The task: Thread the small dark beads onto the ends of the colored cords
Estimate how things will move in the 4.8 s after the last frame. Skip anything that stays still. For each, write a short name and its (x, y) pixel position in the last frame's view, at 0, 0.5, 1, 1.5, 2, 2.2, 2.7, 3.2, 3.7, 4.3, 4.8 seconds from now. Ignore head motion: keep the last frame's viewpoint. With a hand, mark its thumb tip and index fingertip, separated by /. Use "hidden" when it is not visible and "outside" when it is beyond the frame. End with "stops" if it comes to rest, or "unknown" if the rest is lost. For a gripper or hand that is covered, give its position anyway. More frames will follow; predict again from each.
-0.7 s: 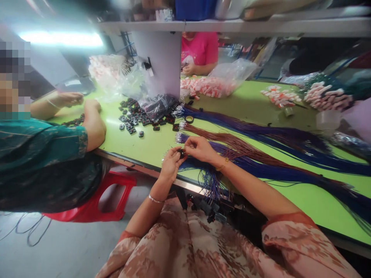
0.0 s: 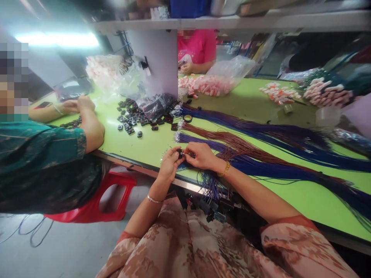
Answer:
brown wire with metal tip: hidden hidden hidden (228, 135) (220, 141) (225, 151) (227, 154) (227, 155) stops
right hand: (188, 155)/(187, 156) (187, 156)/(186, 157) (198, 130)/(197, 130) (200, 126)/(200, 126) (184, 138)/(184, 140) (188, 147)/(191, 150) (190, 151)/(194, 154) (190, 152)/(192, 155) stops

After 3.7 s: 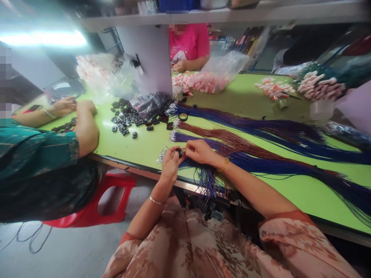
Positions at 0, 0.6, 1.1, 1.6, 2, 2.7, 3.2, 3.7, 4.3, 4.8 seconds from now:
small black plastic connector: (134, 135) (134, 135) (134, 135) (134, 135) (133, 134) (140, 143) (158, 147) (166, 152) (167, 156) (174, 153)
left hand: (180, 150)/(178, 148) (181, 151)/(179, 148) (183, 152)/(180, 149) (228, 209)/(240, 204) (135, 141)/(139, 133) (141, 141)/(141, 138) (160, 149)/(158, 143) (166, 154)/(167, 146) (169, 157)/(168, 150) (176, 155)/(175, 149)
right hand: (187, 151)/(189, 154) (186, 151)/(189, 155) (186, 153)/(188, 156) (181, 160)/(182, 159) (182, 157)/(182, 159) (184, 149)/(184, 150) (173, 145)/(173, 148) (175, 154)/(179, 157) (173, 159)/(175, 161) (183, 141)/(183, 144)

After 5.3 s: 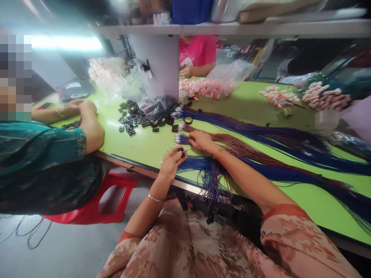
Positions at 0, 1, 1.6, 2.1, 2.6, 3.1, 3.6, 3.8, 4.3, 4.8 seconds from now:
purple wire with metal tip: (220, 148) (218, 155) (219, 157) (219, 159) hidden hidden hidden hidden hidden hidden
brown wire with metal tip: hidden hidden hidden hidden (227, 141) (225, 141) (226, 153) (226, 154) (227, 158) (227, 158)
right hand: (189, 140)/(191, 140) (187, 152)/(187, 153) (187, 157)/(186, 156) (186, 158)/(187, 159) (195, 132)/(195, 133) (188, 131)/(187, 132) (189, 149)/(189, 151) (190, 151)/(191, 152) (189, 153)/(189, 153) (189, 153)/(189, 155)

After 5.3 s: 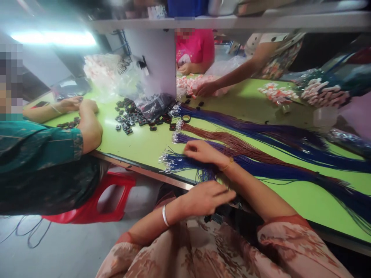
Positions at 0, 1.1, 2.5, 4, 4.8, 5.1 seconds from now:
small black plastic connector: hidden (159, 141) (179, 153) (182, 153) stops
left hand: (219, 200)/(234, 196) (159, 142)/(159, 140) (180, 151)/(180, 148) (184, 149)/(181, 148) stops
right hand: (186, 152)/(187, 153) (189, 152)/(188, 153) (188, 157)/(188, 158) (190, 139)/(191, 139) (184, 142)/(184, 143) (189, 152)/(192, 155)

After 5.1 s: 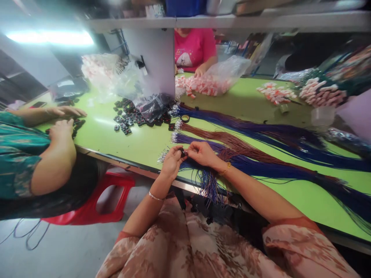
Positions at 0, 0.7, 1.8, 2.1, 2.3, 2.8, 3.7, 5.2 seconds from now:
brown wire with metal tip: hidden hidden hidden hidden (229, 137) (227, 135) (224, 137) (228, 155)
right hand: (189, 152)/(191, 155) (187, 154)/(191, 157) (186, 144)/(186, 148) (191, 128)/(192, 130) (193, 128)/(193, 129) (187, 126)/(188, 126) (179, 130)/(180, 130) (191, 154)/(191, 157)

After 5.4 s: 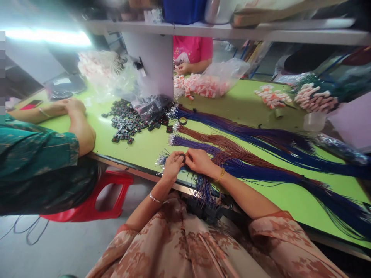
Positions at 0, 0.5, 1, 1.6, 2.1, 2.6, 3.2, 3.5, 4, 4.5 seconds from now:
small black plastic connector: hidden hidden hidden (158, 148) (167, 153) (169, 157) (173, 156) stops
purple wire with metal tip: hidden hidden hidden hidden hidden hidden hidden (216, 148) (212, 149) (211, 155)
left hand: (185, 156)/(183, 155) (227, 210)/(234, 207) (132, 144)/(135, 142) (158, 149)/(158, 144) (166, 153)/(167, 148) (170, 156)/(169, 152) (175, 155)/(173, 152) (174, 155)/(172, 153) (173, 154)/(171, 151) (172, 154)/(172, 150)
right hand: (187, 157)/(188, 159) (181, 160)/(180, 159) (181, 158)/(181, 160) (170, 155)/(171, 156) (173, 155)/(177, 159) (173, 158)/(176, 161) (184, 140)/(184, 141) (185, 141)/(186, 141) (175, 140)/(175, 142) (180, 155)/(183, 158)

